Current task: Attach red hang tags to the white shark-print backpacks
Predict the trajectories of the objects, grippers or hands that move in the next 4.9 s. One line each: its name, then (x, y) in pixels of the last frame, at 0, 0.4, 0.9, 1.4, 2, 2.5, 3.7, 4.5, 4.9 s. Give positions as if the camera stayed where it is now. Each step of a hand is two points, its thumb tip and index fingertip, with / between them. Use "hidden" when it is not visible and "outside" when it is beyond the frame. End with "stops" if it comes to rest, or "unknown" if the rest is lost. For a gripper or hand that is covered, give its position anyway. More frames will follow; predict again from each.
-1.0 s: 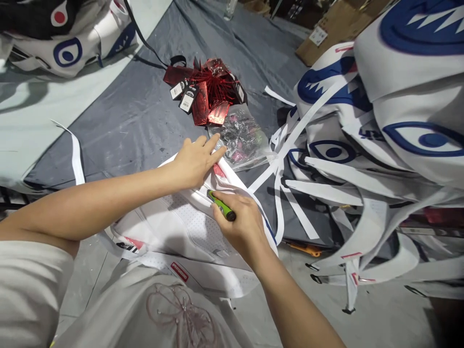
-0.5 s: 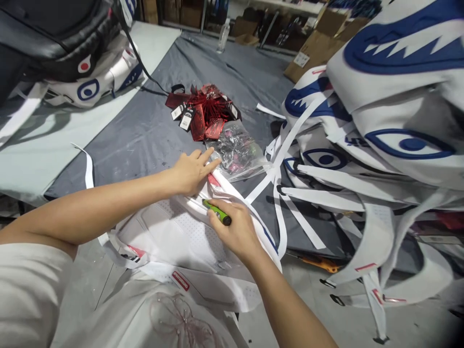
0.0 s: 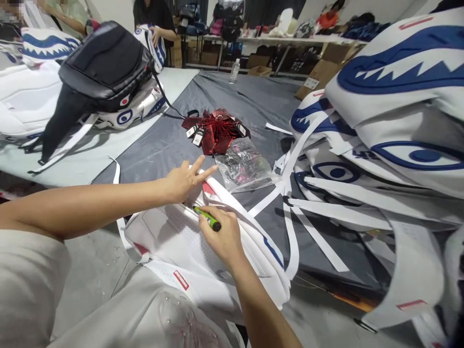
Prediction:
white shark-print backpack: (203, 242) (207, 253) (205, 243) (203, 235) (203, 233) (199, 232) (197, 228) stops
green-handled tool: (207, 218) (206, 217) (203, 213) (200, 208) (197, 206) (197, 206) (196, 206) (192, 204) (203, 200)
left hand: (185, 199)/(216, 168) (185, 190)/(213, 168) (185, 188)/(205, 156) (182, 190)/(195, 157) (184, 188)/(197, 158) stops
right hand: (202, 215)/(198, 211) (201, 216)/(198, 208) (199, 212)/(196, 203) (195, 206)/(192, 198) (191, 204)/(187, 196) (190, 204)/(187, 196) (190, 204)/(184, 195) (190, 204)/(183, 195) (196, 200)/(192, 197)

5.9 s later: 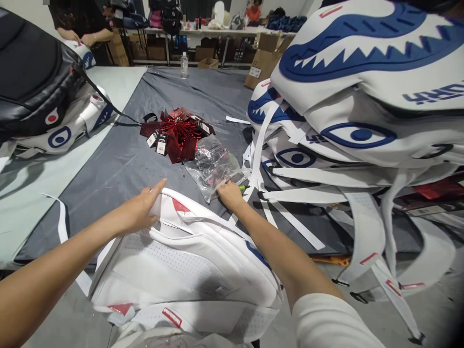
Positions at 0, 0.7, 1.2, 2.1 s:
white shark-print backpack: (185, 266) (167, 322) (166, 319) (174, 299)
green-handled tool: (241, 189) (237, 246) (210, 257) (201, 227)
small black and pink packet: hidden (185, 248) (182, 237) hidden
left hand: (154, 216)/(164, 181) (176, 247)/(174, 220) (145, 256)/(128, 226) (138, 245)/(131, 216)
right hand: (220, 190)/(217, 185) (212, 260)/(183, 255) (199, 247)/(186, 246) (157, 234)/(156, 231)

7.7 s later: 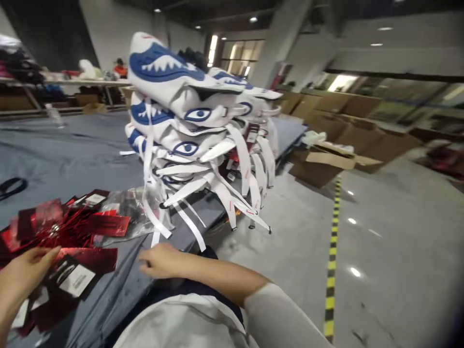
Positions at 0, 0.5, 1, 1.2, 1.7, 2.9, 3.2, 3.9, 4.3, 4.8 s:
green-handled tool: hidden hidden hidden hidden hidden (217, 195) (220, 200) (208, 187) hidden hidden
bunch of red hang tags: (52, 240) (49, 249) (48, 254) (32, 265) (55, 255) (67, 235) stops
red hang tag with barcode label: hidden hidden (77, 317) (69, 329) (86, 300) (165, 237) (175, 213) (177, 195) (181, 202) (182, 198)
right hand: (140, 270)/(138, 266) (70, 251)/(67, 249) (66, 254)/(50, 255) (66, 256)/(48, 258) (78, 251)/(61, 253) (197, 195)/(194, 195) (201, 198)/(201, 199) (190, 186)/(190, 186) (193, 187)/(192, 186) (196, 187)/(194, 184)

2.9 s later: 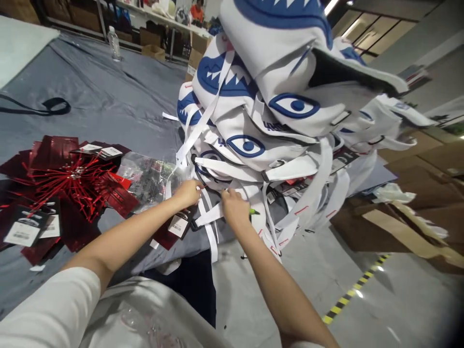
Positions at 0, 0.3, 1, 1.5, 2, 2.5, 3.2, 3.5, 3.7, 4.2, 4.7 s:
green-handled tool: (252, 211) (250, 216) (243, 193) hidden hidden hidden (247, 210) (241, 212) (237, 212) (229, 209) (230, 209)
red hang tag with barcode label: (174, 227) (193, 204) (204, 188) (203, 195) (206, 191) (208, 197) (203, 200) (202, 202) (202, 202) (210, 199) (213, 200)
left hand: (202, 191)/(206, 190) (217, 172)/(215, 172) (221, 163)/(221, 161) (205, 181)/(210, 180) (207, 181)/(211, 181) (218, 183)/(219, 186) (213, 186)/(216, 188) (208, 189)/(215, 188) (211, 192)/(214, 190) (214, 189)/(217, 190) (218, 187)/(219, 188)
right hand: (227, 198)/(222, 195) (228, 202)/(226, 201) (222, 183)/(221, 181) (225, 185)/(223, 183) (228, 187)/(226, 181) unknown

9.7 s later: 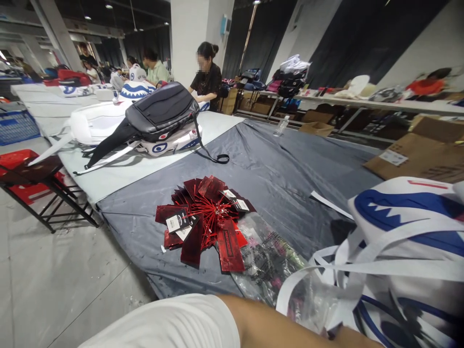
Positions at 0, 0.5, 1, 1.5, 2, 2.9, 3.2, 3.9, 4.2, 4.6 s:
bunch of red hang tags: (204, 218) (204, 218) (207, 216) (206, 216) (203, 208) stops
red hang tag with barcode label: hidden hidden hidden hidden (172, 223) (284, 311) (329, 345) outside outside outside

